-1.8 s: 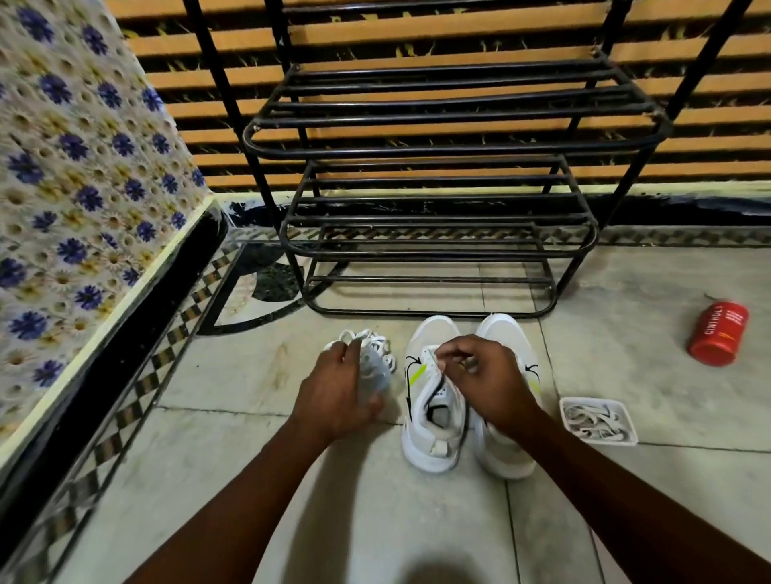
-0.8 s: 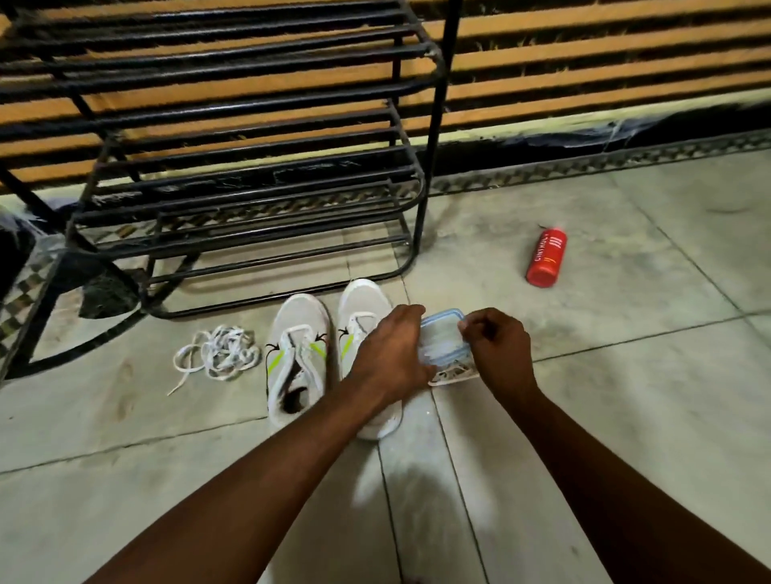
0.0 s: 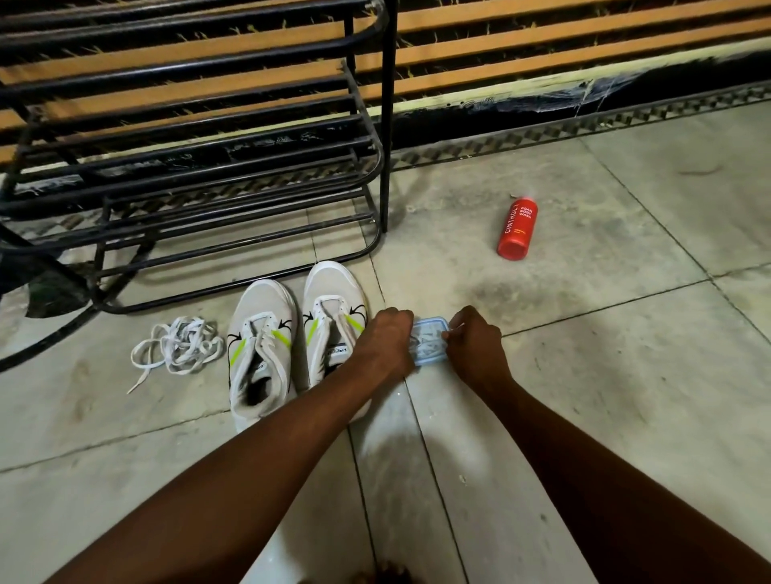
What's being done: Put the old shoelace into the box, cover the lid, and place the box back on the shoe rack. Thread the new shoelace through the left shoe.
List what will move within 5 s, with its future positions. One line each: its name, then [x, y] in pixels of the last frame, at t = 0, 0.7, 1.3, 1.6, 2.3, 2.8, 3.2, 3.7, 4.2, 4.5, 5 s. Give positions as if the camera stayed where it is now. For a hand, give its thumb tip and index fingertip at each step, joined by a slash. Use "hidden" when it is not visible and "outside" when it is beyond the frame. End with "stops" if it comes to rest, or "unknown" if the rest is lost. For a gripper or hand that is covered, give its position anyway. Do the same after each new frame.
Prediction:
translucent blue lid: [429, 340] [428, 338] [406, 305] [366, 248] [313, 119] stops
small white plastic box with a lace inside: [429, 346] [428, 345] [405, 310] [364, 253] [312, 125] stops
white shoelace: [184, 346] [184, 346] [184, 346] [184, 346] [184, 346] [184, 346] [184, 346] [184, 346] [184, 346] [178, 345] [116, 371]
left hand: [419, 366]/[409, 332] [416, 367]/[406, 326] [391, 329]/[381, 284] [337, 260]/[319, 252] [305, 176]/[295, 116] [314, 173]/[302, 118] [297, 155]/[283, 120] [188, 313]/[188, 305] [140, 389]/[137, 378] [137, 360]/[134, 363] outside/[16, 251]
right hand: [453, 336]/[455, 332] [440, 345]/[442, 324] [424, 303]/[437, 299] [387, 251]/[403, 253] [330, 132]/[337, 126] [333, 140]/[325, 122] [340, 149]/[343, 115] [250, 278]/[234, 267] [217, 358]/[215, 348] [219, 354]/[212, 344] [84, 350]/[74, 277]

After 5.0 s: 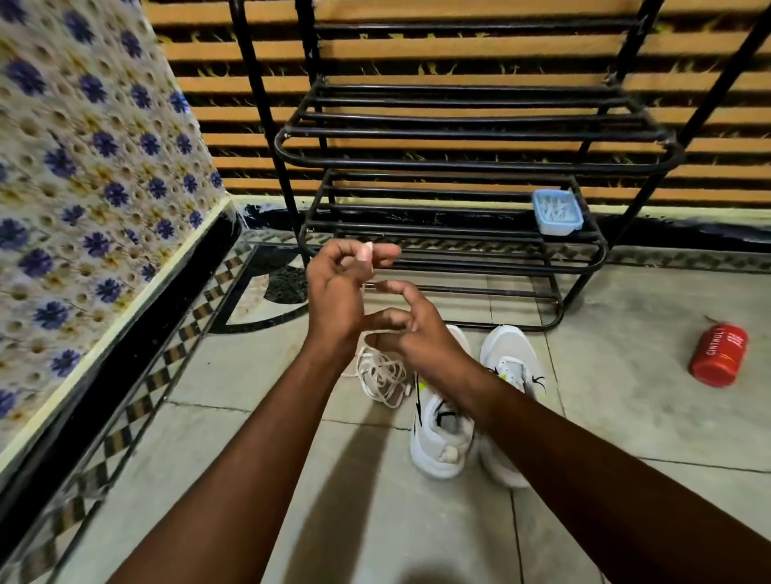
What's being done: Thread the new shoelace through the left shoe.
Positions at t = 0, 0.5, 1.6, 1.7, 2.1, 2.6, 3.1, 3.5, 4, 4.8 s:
white shoelace: [378, 365] [387, 318] [385, 359] [387, 360] [392, 368] [391, 377] [382, 408] [381, 406] [365, 398] [382, 410]
white shoelace: [385, 380] [385, 380] [385, 380] [385, 380] [385, 380] [388, 384] [395, 376] [387, 364] [352, 340] [343, 340]
left hand: [364, 256]/[371, 262] [335, 309]/[335, 303] [337, 424]/[325, 424] [365, 401]/[358, 379] [353, 413]/[360, 425] [394, 367]/[393, 390] [386, 382]/[390, 376] [380, 385]/[380, 365] [340, 360]/[348, 353] [429, 349]/[429, 341]
right hand: [370, 342]/[377, 287] [401, 306]/[406, 324] [419, 290]/[423, 307] [406, 300]/[413, 318] [427, 289]/[424, 301] [430, 296]/[428, 312] [451, 319]/[435, 325] [457, 323]/[440, 326] [449, 339]/[441, 341] [447, 337]/[443, 334]

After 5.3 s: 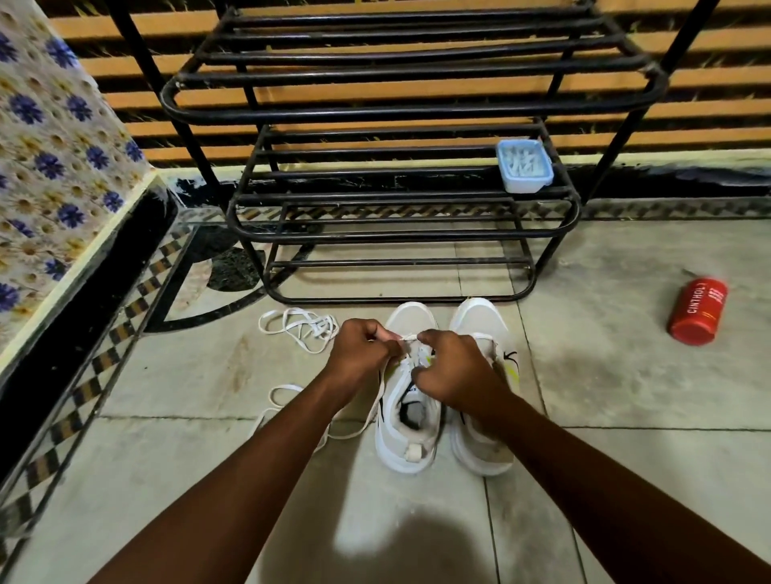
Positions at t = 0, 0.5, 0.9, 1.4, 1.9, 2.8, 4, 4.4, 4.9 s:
white shoelace: [359, 429] [358, 430] [286, 402] stops
left hand: [403, 349]/[399, 352] [409, 352]/[399, 342] [406, 349]/[418, 350] [405, 357]/[418, 361] [416, 349]/[425, 350] [408, 353]/[422, 344] [413, 358]/[417, 355] [411, 357]/[417, 351] [415, 363]/[419, 360]
right hand: [418, 369]/[415, 345] [427, 365]/[426, 351] [434, 366]/[434, 339] [441, 361]/[433, 340] [438, 362]/[429, 349] [429, 366]/[430, 361] [442, 371]/[430, 356] [442, 373]/[438, 350] [430, 372]/[440, 364]

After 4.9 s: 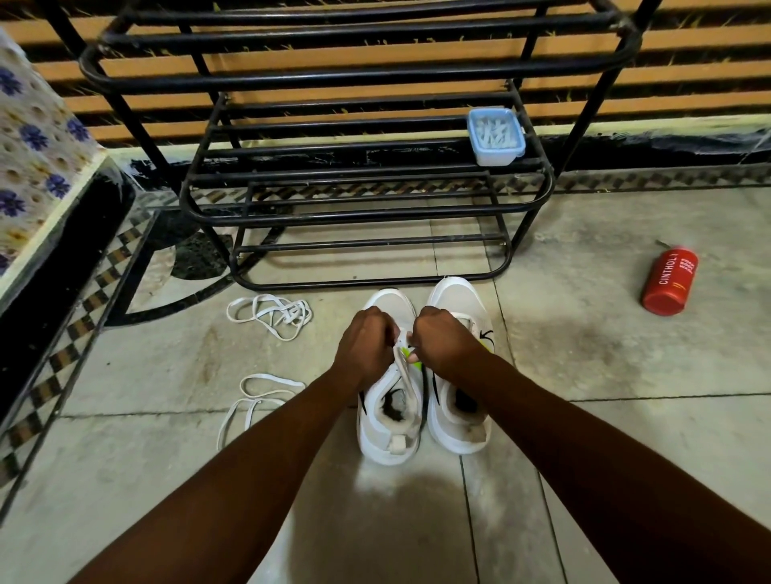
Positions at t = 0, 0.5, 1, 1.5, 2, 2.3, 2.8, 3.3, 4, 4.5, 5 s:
white shoelace: [258, 396] [257, 397] [257, 397] [257, 396] [454, 318] [430, 328] [428, 314] [454, 312] [445, 317] [412, 328] [418, 320]
left hand: [390, 346]/[394, 343] [379, 345]/[394, 340] [382, 339]/[385, 325] [384, 340]/[387, 321] [387, 347]/[391, 330] [389, 346]/[391, 331] [384, 346]/[391, 331] [381, 343]/[393, 331] [375, 333]/[390, 326] [383, 338]/[391, 327] [397, 333]/[390, 317]
right hand: [405, 355]/[415, 346] [413, 347]/[417, 347] [415, 328]/[408, 323] [428, 306]/[429, 283] [539, 272]/[538, 260] [484, 337]/[478, 331] [448, 243]/[443, 249] [532, 311]/[539, 307] [499, 309]/[500, 305] [435, 325]/[432, 324] [453, 327]/[447, 308]

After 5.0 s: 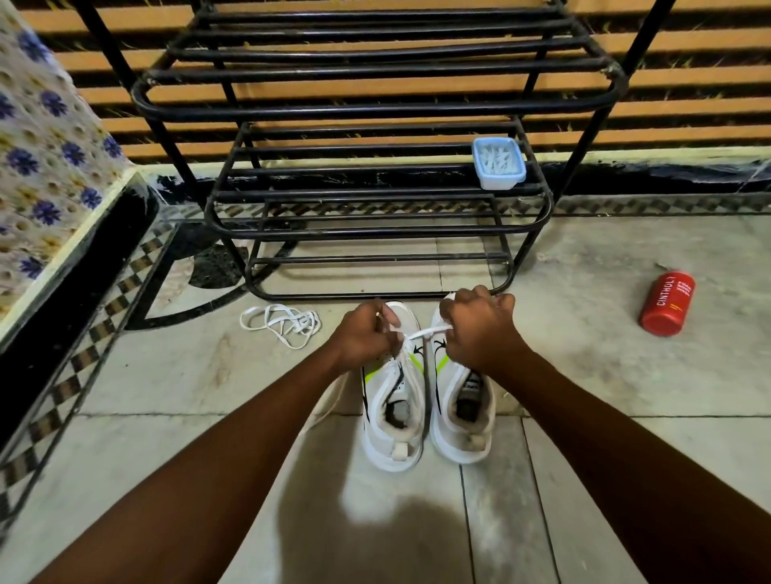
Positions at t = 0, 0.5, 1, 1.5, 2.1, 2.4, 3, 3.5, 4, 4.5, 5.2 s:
white shoelace: [422, 332] [367, 278] [399, 305] [416, 329] [520, 339] [518, 338] [516, 337] [518, 340] stops
left hand: [402, 344]/[395, 329] [343, 271]/[343, 276] [306, 321]/[310, 326] [384, 342]/[374, 317] [379, 365]/[380, 356] [371, 370]/[377, 354] [370, 373]/[384, 353] [373, 374]/[383, 352] [370, 374]/[383, 351] [369, 377]/[385, 357] [367, 379]/[379, 353]
right hand: [455, 340]/[450, 322] [386, 277]/[389, 280] [429, 287]/[434, 280] [408, 285]/[412, 297] [399, 339]/[388, 346] [405, 346]/[395, 352] [395, 343]/[392, 344] [392, 344]/[390, 345] [394, 343]/[387, 345] [395, 344]/[387, 335] [403, 341]/[391, 322]

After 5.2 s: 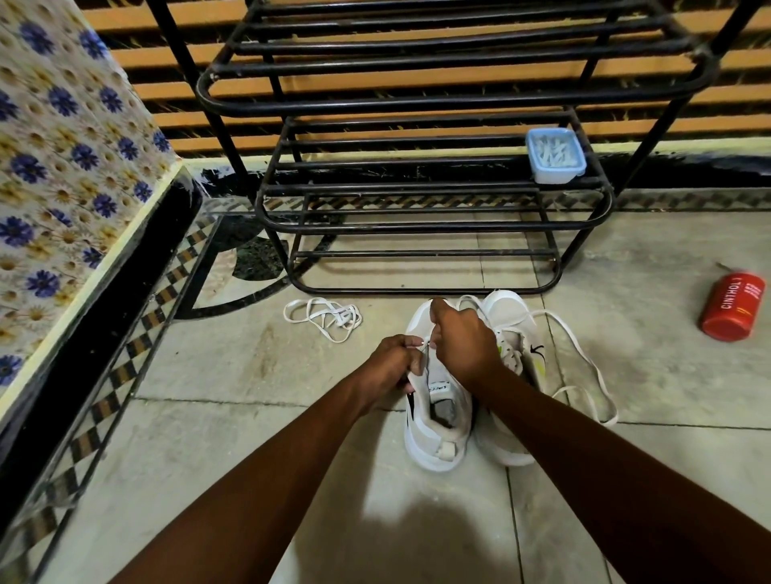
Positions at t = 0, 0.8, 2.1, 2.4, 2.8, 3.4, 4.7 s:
white shoelace: [577, 346] [576, 346] [583, 350] [582, 350] [433, 336] [463, 334] [475, 337]
white sneaker with neon green accents: [437, 385] [436, 385] [442, 386] [442, 388] [453, 390] stops
left hand: [412, 375]/[422, 350] [422, 336]/[420, 341] [403, 279]/[399, 297] [402, 275]/[399, 294] [416, 266]/[412, 274] [442, 168]/[446, 177] outside
right hand: [449, 338]/[436, 319] [439, 361]/[453, 368] [444, 383]/[445, 384] [444, 384]/[444, 381] [480, 345]/[464, 302] [491, 256]/[495, 262] outside

